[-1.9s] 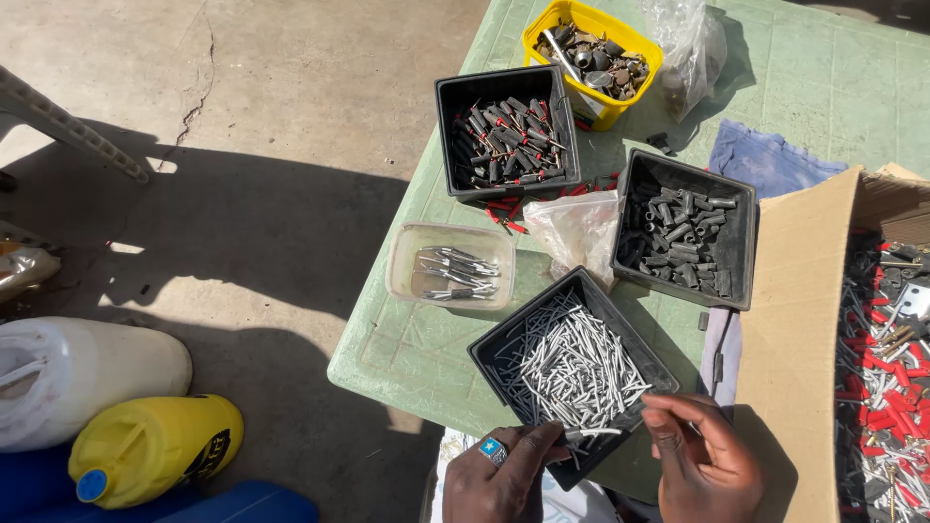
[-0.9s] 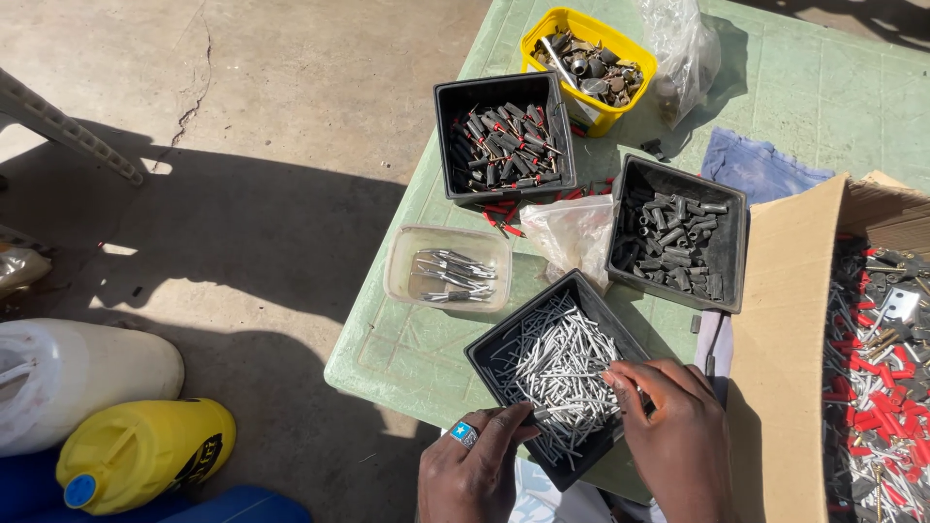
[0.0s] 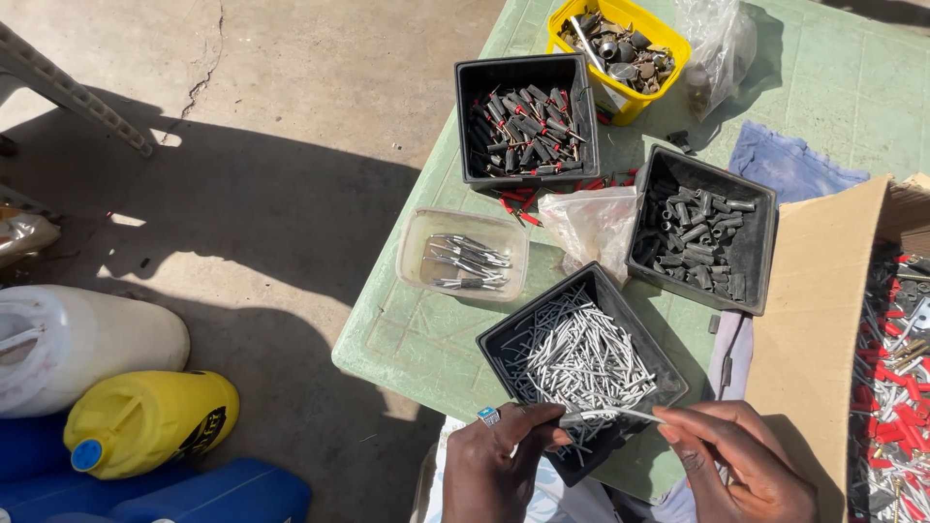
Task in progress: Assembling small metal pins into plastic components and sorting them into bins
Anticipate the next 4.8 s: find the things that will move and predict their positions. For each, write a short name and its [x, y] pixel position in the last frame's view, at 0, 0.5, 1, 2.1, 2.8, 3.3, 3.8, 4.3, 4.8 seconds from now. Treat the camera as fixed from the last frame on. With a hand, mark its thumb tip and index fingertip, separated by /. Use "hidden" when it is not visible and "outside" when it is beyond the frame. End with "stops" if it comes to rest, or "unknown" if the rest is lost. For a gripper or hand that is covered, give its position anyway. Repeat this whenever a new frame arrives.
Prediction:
black plastic sleeve with pins: [571, 420] [589, 437] [597, 450] [595, 432] [552, 414] [577, 441] [592, 450] [606, 462] [623, 460]
white metal pin: [639, 415] [640, 437] [637, 447] [620, 416] [567, 404] [600, 438] [626, 449] [640, 464] [666, 460]
white metal pin: hidden hidden hidden hidden hidden [643, 448] [643, 455] [638, 473] [664, 471]
left hand: [557, 428]/[558, 408] [571, 448]/[581, 432] [568, 454]/[585, 440] [591, 454]/[584, 424] [548, 425]/[549, 403] [572, 449]/[575, 432] [567, 451]/[577, 441] [575, 459]/[590, 449] [596, 460]/[607, 446]
right hand: [667, 421]/[654, 410] [715, 445]/[673, 434] [696, 458]/[650, 436] [613, 462]/[620, 412] [629, 399]/[623, 396] [707, 455]/[663, 446] [734, 492]/[670, 450] [673, 469]/[661, 467] [669, 497]/[690, 424]

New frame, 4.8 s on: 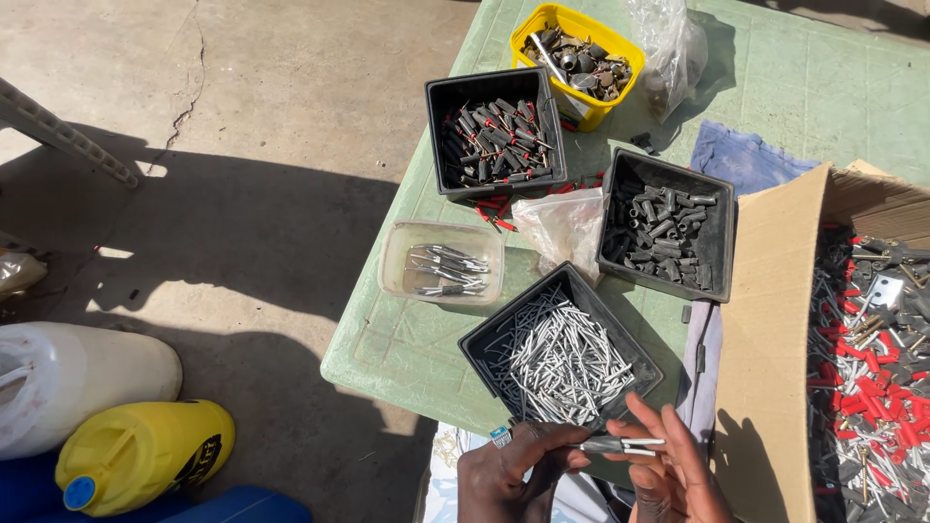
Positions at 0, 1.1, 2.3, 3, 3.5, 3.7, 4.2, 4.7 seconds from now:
black plastic sleeve with pins: [602, 445] [609, 449] [577, 449] [439, 277] hidden hidden hidden hidden
left hand: [574, 446]/[583, 431] [563, 447]/[566, 435] [570, 444]/[579, 434] [440, 281]/[432, 279] [490, 399]/[496, 391] [512, 412]/[516, 403] [542, 416]/[543, 403] [525, 410]/[539, 403]
right hand: [648, 477]/[664, 407] [631, 460]/[614, 431] [588, 460]/[588, 437] [635, 405]/[629, 384] [541, 383]/[581, 347] [556, 397]/[564, 381] [693, 262]/[682, 246] [659, 246]/[642, 242]

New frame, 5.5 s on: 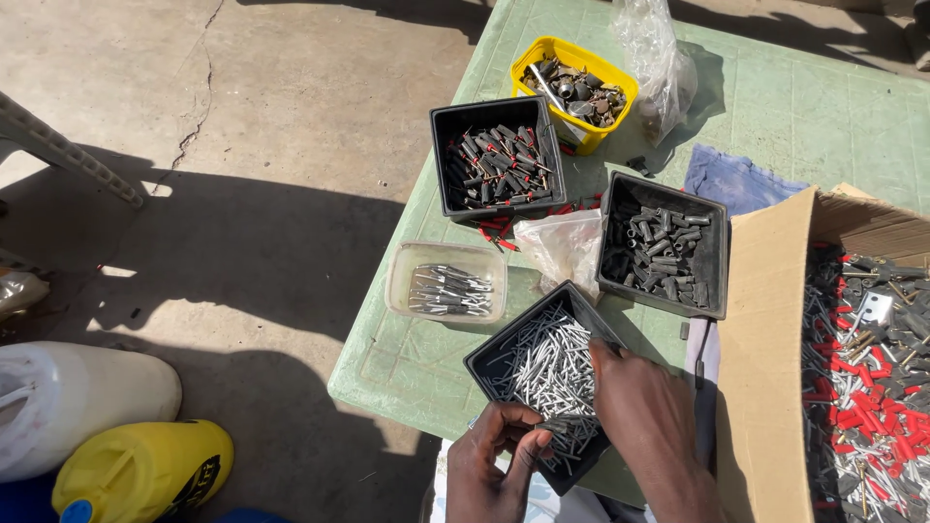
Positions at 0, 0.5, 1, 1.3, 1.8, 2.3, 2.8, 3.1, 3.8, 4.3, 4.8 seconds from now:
black plastic sleeve: [554, 427] [530, 413] [568, 449] [539, 441] [529, 438] [541, 427] [540, 422] [558, 429] [576, 454] [553, 436] [547, 432]
white metal pin: hidden [595, 409] [589, 452] [565, 447] [555, 444] [566, 433] hidden hidden hidden hidden hidden
white metal pin: hidden hidden hidden hidden hidden [621, 405] [589, 428] [595, 439] [591, 459] [578, 441] [571, 435]
left hand: [544, 427]/[538, 426] [522, 410]/[520, 401] [562, 448]/[558, 435] [522, 434]/[527, 425] [509, 429]/[517, 420] [523, 423]/[528, 412] [522, 416]/[529, 408] [537, 423]/[545, 415] [559, 448]/[564, 449] [529, 432]/[534, 426] [527, 424]/[532, 421]
right hand: [600, 358]/[597, 356] [627, 415]/[618, 421] [610, 445]/[591, 456] [634, 391]/[624, 378] [584, 360]/[591, 350] [636, 399]/[626, 392] [647, 439]/[618, 439] [625, 444]/[606, 438] [605, 455]/[593, 458] [587, 372]/[590, 349] [578, 387]/[589, 390]

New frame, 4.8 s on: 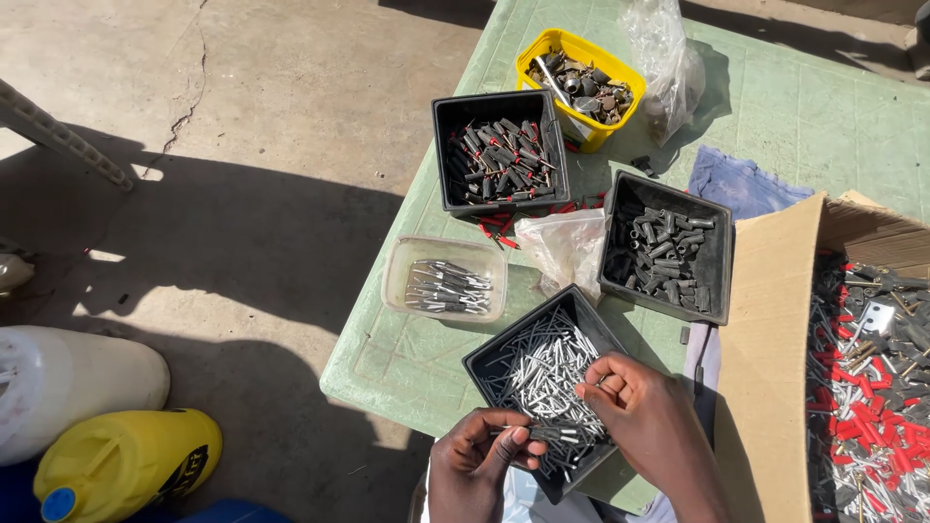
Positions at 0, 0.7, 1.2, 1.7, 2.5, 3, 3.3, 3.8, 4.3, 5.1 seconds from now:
black plastic sleeve: [545, 433] [534, 422] [553, 431] [561, 438] [550, 431] [533, 425] [553, 428] [561, 442] [564, 441] [531, 425]
white metal pin: hidden hidden [581, 438] [600, 447] [598, 423] [608, 368] [609, 430] [615, 445] [597, 442] hidden
left hand: [524, 425]/[530, 422] [510, 417]/[515, 413] [533, 427]/[535, 424] [536, 431]/[542, 428] [521, 429]/[536, 424] [505, 422]/[522, 416] [527, 424]/[542, 418] [534, 437]/[551, 428] [537, 436]/[552, 425] [509, 429]/[523, 415]
right hand: [578, 388]/[589, 391] [595, 401]/[575, 393] [589, 444]/[587, 437] [611, 447]/[614, 420] [621, 403]/[611, 382] [618, 375]/[618, 368] [648, 427]/[645, 425] [648, 437]/[645, 435] [618, 451]/[610, 429] [626, 403]/[618, 388]

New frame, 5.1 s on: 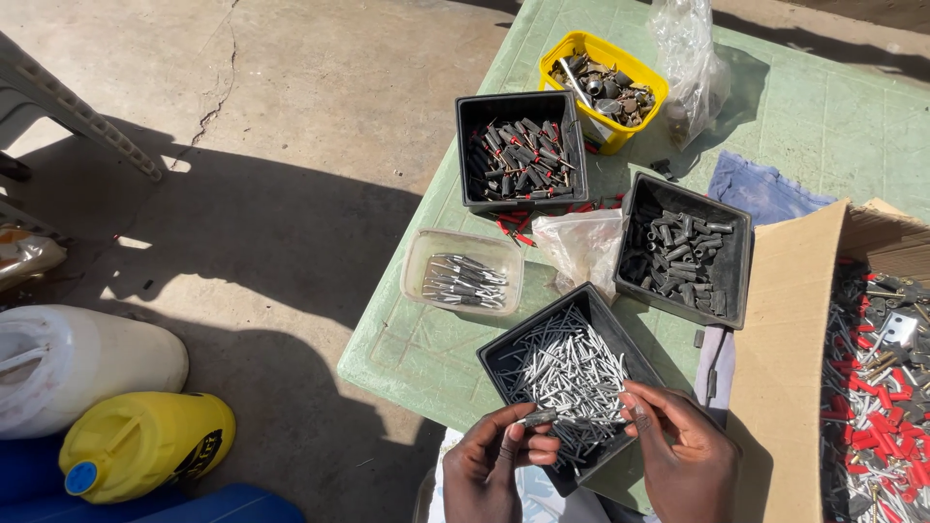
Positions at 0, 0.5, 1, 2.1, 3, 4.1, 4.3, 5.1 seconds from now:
black plastic sleeve: [541, 417] [525, 411] [545, 415] [522, 407] [552, 426] [580, 440] [572, 437] [585, 448]
white metal pin: hidden hidden [642, 407] hidden [590, 426] [605, 444] [600, 443] hidden
left hand: [519, 419]/[533, 407] [503, 414]/[519, 400] [523, 417]/[540, 404] [504, 410]/[517, 395] [531, 428]/[547, 413] [566, 442]/[577, 428] [555, 434]/[567, 421] [572, 442]/[583, 452]
right hand: [635, 399]/[628, 385] [582, 377]/[582, 381] [655, 383]/[659, 372] [590, 366]/[587, 351] [634, 438]/[605, 433] [618, 437]/[602, 433] [604, 453]/[606, 400] [594, 454]/[583, 441]

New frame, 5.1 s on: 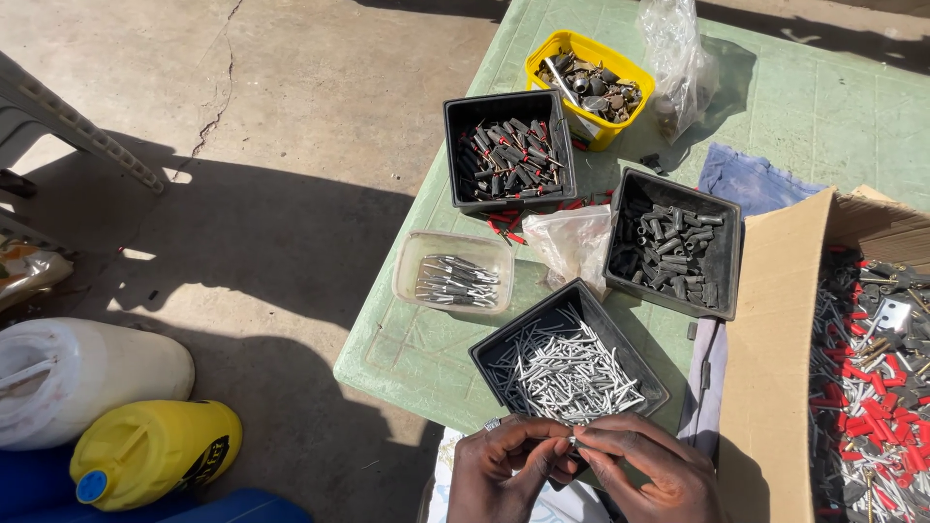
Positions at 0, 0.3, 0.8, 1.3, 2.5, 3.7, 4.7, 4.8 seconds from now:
black plastic sleeve: [575, 440] [595, 446] [574, 449] [575, 448] [563, 447] [447, 287] hidden hidden
left hand: [563, 435]/[574, 445] [568, 446]/[574, 442] [551, 446]/[567, 449] [569, 458]/[569, 432] [557, 445]/[554, 436] [451, 293]/[460, 294] [491, 380]/[500, 369] [514, 405]/[522, 392]
right hand: [584, 446]/[573, 434] [586, 456]/[578, 434] [579, 457]/[564, 426] [583, 449]/[580, 431] [573, 460]/[565, 436] [673, 492]/[635, 382] [592, 395]/[593, 354] [577, 394]/[579, 343]

